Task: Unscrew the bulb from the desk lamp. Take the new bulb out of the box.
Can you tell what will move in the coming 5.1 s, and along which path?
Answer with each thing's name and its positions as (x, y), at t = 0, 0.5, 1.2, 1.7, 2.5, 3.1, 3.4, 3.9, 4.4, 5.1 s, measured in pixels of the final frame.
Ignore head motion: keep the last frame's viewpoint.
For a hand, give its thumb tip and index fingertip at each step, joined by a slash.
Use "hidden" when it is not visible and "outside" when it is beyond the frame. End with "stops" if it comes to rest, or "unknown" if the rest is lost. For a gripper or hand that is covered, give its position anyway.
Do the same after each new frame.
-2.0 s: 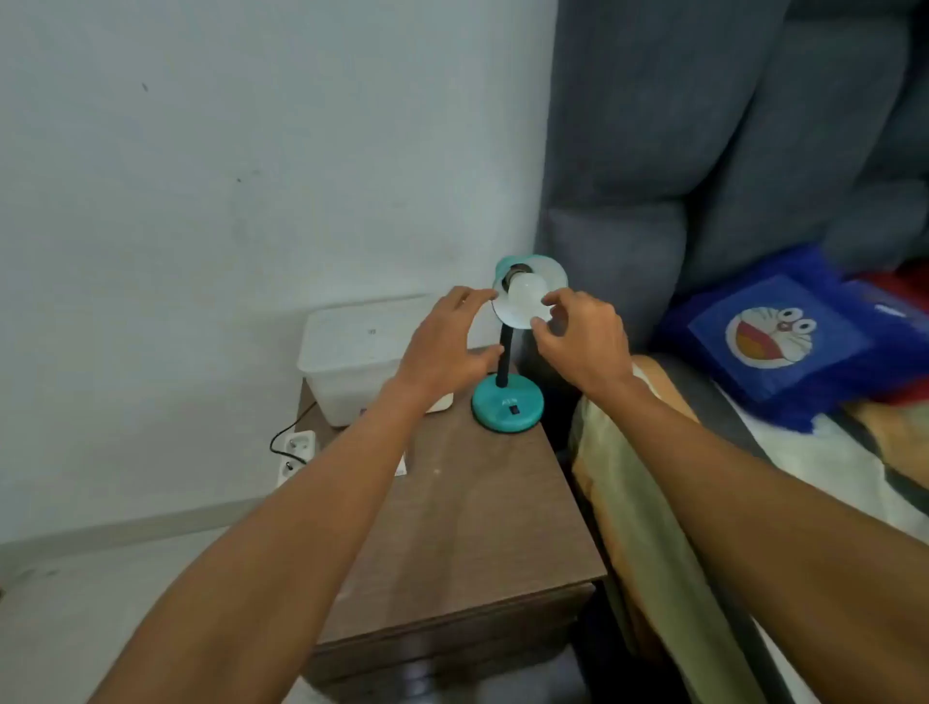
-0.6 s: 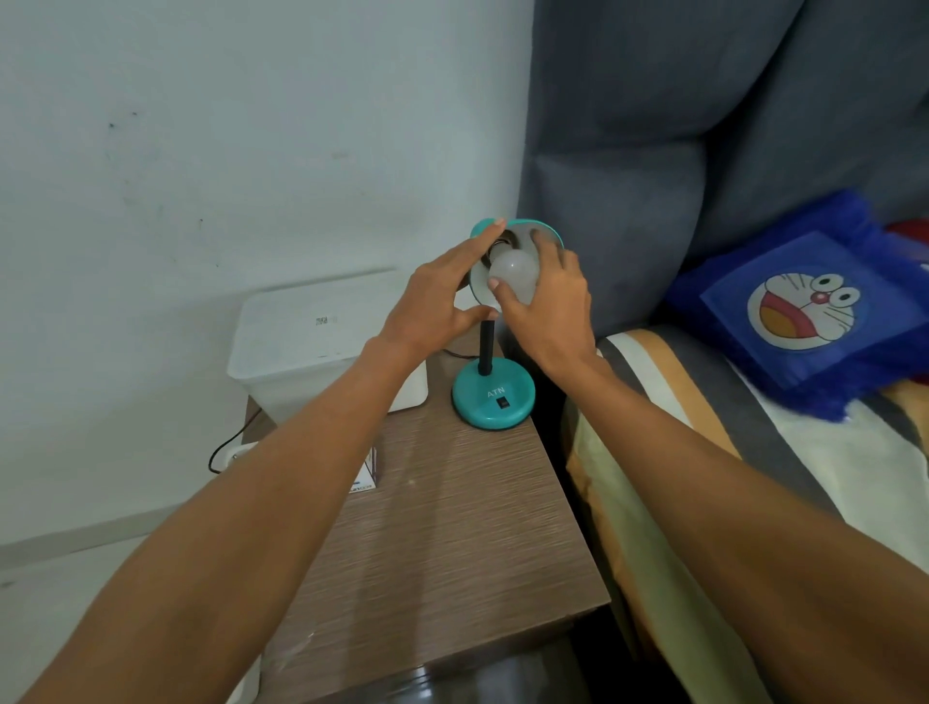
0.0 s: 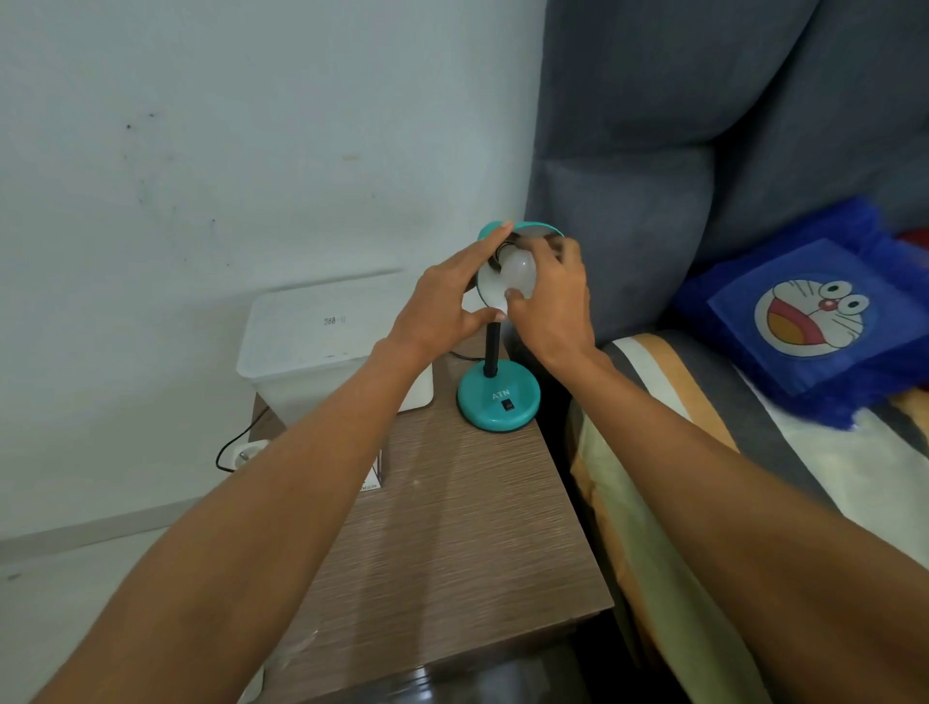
white light bulb: (518, 270) (521, 268) (523, 269) (518, 272) (524, 270) (519, 270) (521, 270) (525, 269) (509, 295) (439, 439)
purple and white bulb carton: (373, 472) (373, 472) (373, 472) (373, 472) (373, 472) (373, 472) (373, 472) (373, 472) (373, 472) (343, 457)
left hand: (509, 318)/(503, 227) (509, 316)/(505, 227) (505, 317)/(503, 228) (506, 317)/(503, 227) (507, 316)/(504, 227) (505, 317)/(502, 226) (504, 318)/(504, 227) (503, 321)/(501, 227) (438, 361)/(394, 267) (365, 474)/(320, 410)
right hand: (506, 290)/(524, 241) (501, 276)/(539, 244) (502, 270)/(541, 250) (511, 300)/(524, 243) (504, 278)/(545, 242) (508, 297)/(532, 245) (507, 277)/(535, 256) (516, 284)/(536, 254) (497, 309)/(523, 263) (440, 447)/(449, 413)

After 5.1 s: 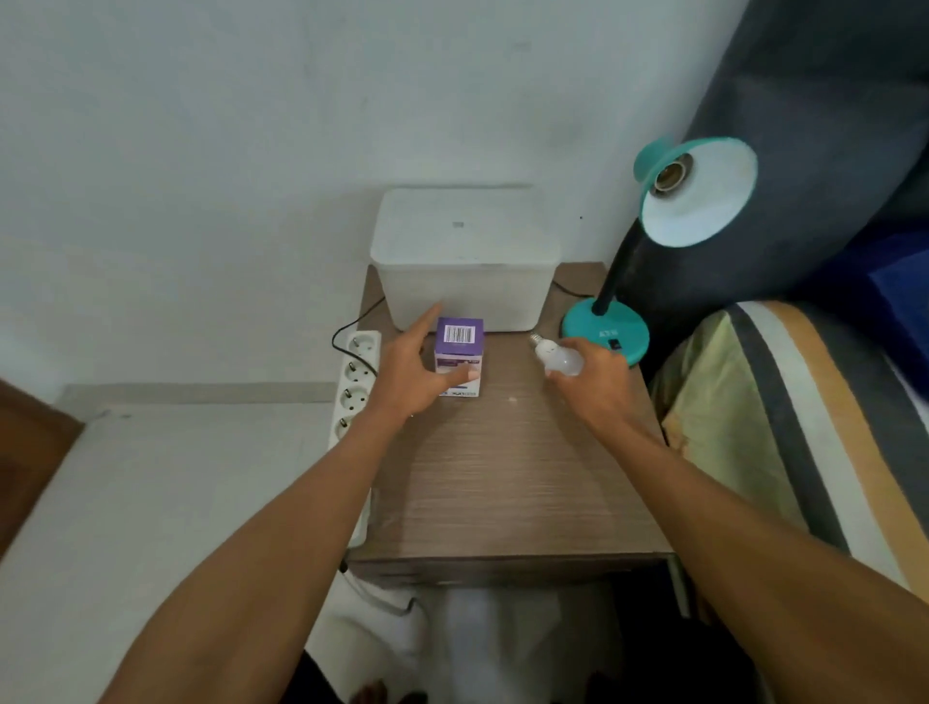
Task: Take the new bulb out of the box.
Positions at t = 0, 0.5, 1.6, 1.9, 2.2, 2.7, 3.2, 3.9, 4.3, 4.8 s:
white light bulb: (559, 357) (553, 367) (547, 384) stops
white light bulb: hidden hidden (460, 344) (460, 344) (460, 344) (457, 344) (464, 300) (518, 344) (519, 370) (515, 376)
right hand: (554, 366)/(565, 337) (540, 362)/(559, 331) (469, 322)/(455, 315) (477, 281)/(489, 277) (456, 324)/(462, 310) (452, 346)/(443, 336) (475, 259)/(470, 243) (485, 293)/(490, 301) (473, 337)/(479, 328) (470, 342)/(476, 334)

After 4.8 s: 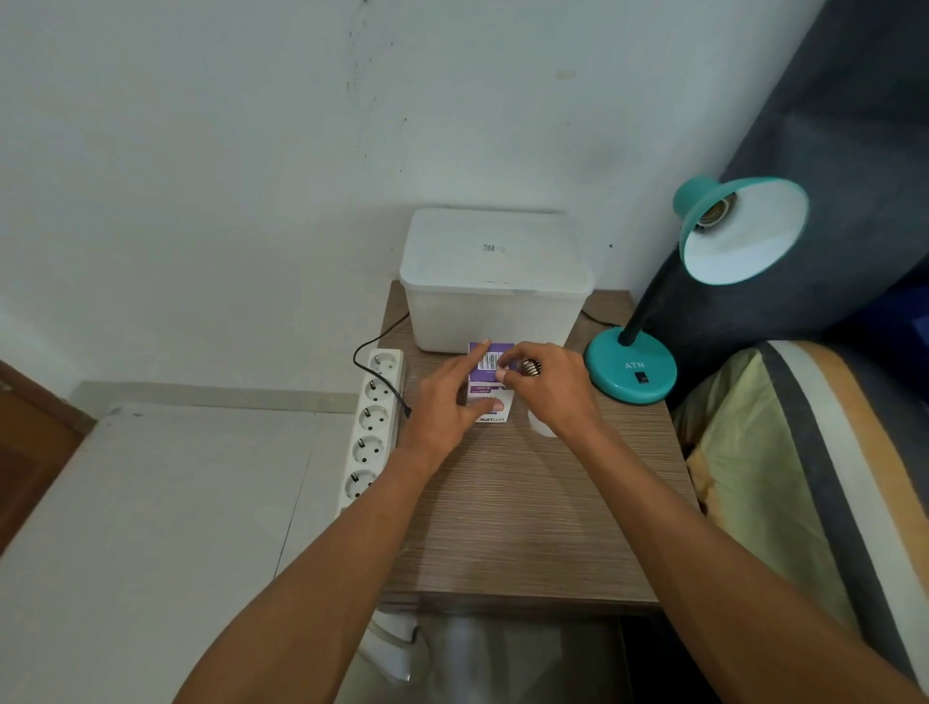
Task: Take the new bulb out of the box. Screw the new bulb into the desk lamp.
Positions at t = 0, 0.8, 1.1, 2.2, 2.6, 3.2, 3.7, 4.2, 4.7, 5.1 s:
white light bulb: (540, 405) (661, 339) (770, 287) (739, 240) (742, 234) (746, 237) (748, 231) (737, 237) (735, 234) (746, 231)
purple and white bulb carton: (491, 382) (501, 410) stops
left hand: (497, 408)/(483, 338) (583, 363)/(564, 268) (694, 329)/(710, 205) (701, 282)/(742, 177) (703, 280)/(739, 175) (704, 279)/(746, 175) (703, 279)/(742, 176) stops
right hand: (497, 368)/(502, 361) (683, 279)/(679, 262) (793, 256)/(796, 252) (728, 261)/(767, 209) (730, 255)/(778, 208) (737, 236)/(785, 217) (745, 226)/(788, 199) (725, 239)/(775, 212) (720, 239)/(770, 207) (750, 220)/(791, 196)

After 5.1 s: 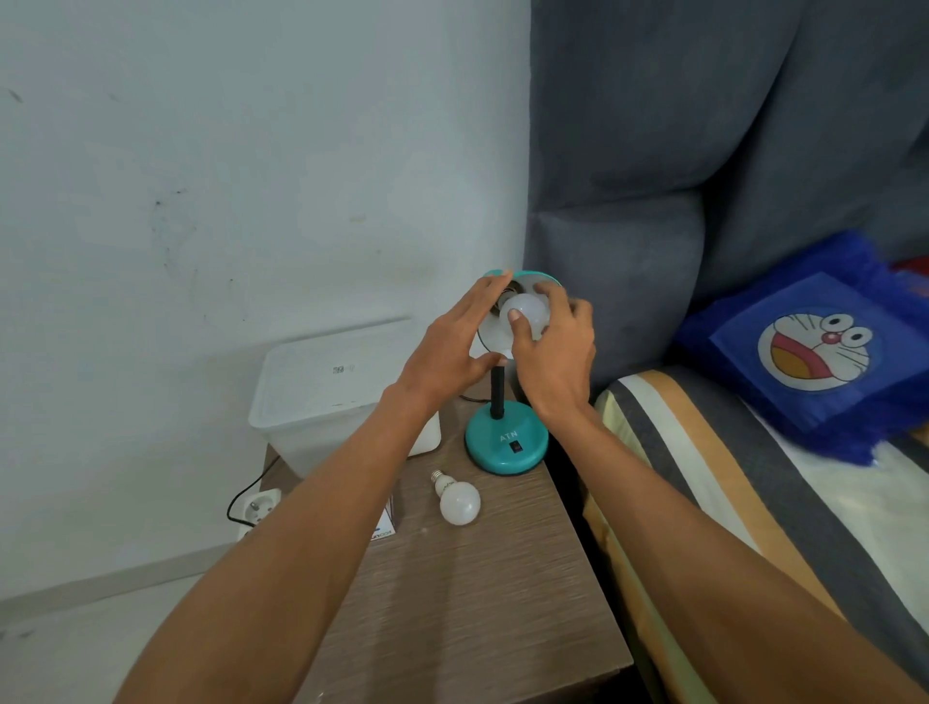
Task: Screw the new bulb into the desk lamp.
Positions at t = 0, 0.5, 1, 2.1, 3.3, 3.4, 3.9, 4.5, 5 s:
left hand: (509, 359)/(501, 276) (508, 359)/(500, 276) (506, 359)/(500, 275) (504, 360)/(498, 276) (509, 361)/(503, 276) (506, 361)/(502, 276) (506, 359)/(501, 277) (468, 351)/(420, 272) (323, 399)/(254, 368)
right hand: (514, 310)/(541, 284) (499, 322)/(535, 288) (501, 336)/(529, 290) (517, 309)/(543, 311) (500, 334)/(536, 291) (509, 323)/(540, 296) (500, 328)/(526, 293) (475, 290)/(499, 259) (354, 399)/(420, 332)

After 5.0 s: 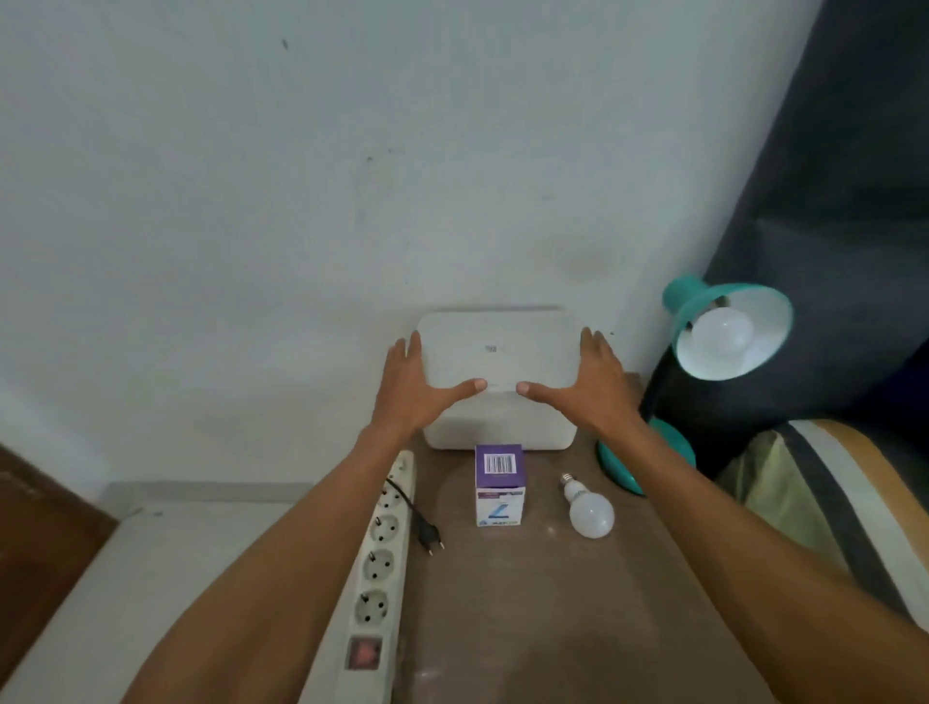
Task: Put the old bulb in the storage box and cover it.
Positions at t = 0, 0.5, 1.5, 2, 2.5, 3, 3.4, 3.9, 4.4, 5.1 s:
white light bulb: (588, 508) (588, 508) (588, 508) (588, 508) (588, 508) (587, 508) (580, 492) (572, 417) (514, 358) (504, 380)
white storage box lid: (495, 348) (494, 347) (528, 499) (539, 653) stops
left hand: (489, 376)/(415, 331) (482, 396)/(442, 345) (515, 613)/(436, 495) outside/(441, 640) outside/(431, 623) (471, 429)/(396, 374) (487, 379)/(417, 338) (484, 383)/(438, 344) (485, 382)/(440, 344) (482, 384)/(410, 344)
right hand: (518, 383)/(589, 327) (512, 390)/(575, 338) (567, 614)/(645, 489) outside/(662, 649) outside/(653, 638) (582, 527)/(616, 478) (574, 508)/(587, 478) (558, 442)/(582, 397) (512, 371)/(522, 338) (518, 370)/(528, 343)

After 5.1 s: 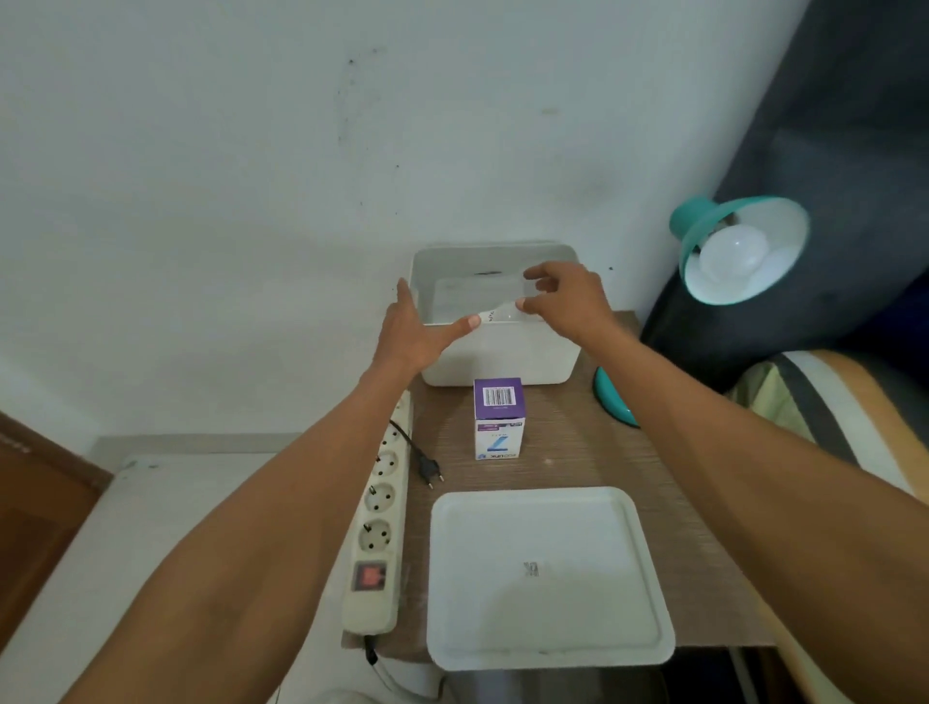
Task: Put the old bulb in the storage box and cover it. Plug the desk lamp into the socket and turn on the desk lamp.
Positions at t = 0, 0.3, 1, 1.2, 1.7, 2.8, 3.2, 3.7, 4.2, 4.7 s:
white storage box lid: (541, 572) (541, 572) (541, 575) (546, 575) (540, 460) (494, 280) stops
left hand: (481, 315)/(404, 277) (481, 385)/(413, 345) (525, 604)/(451, 522) (524, 601)/(451, 521) (518, 494)/(432, 415) (471, 287)/(419, 262) (462, 282)/(418, 261) (403, 390)/(360, 353) (430, 529)/(373, 437) (426, 530)/(381, 433)
right hand: (519, 300)/(528, 273) (574, 353)/(579, 328) (617, 582)/(633, 526) (613, 592)/(640, 529) (616, 474)/(655, 406) (551, 275)/(572, 258) (548, 275)/(572, 261) (440, 313)/(439, 291) (415, 453)/(419, 434) (418, 452)/(416, 454)

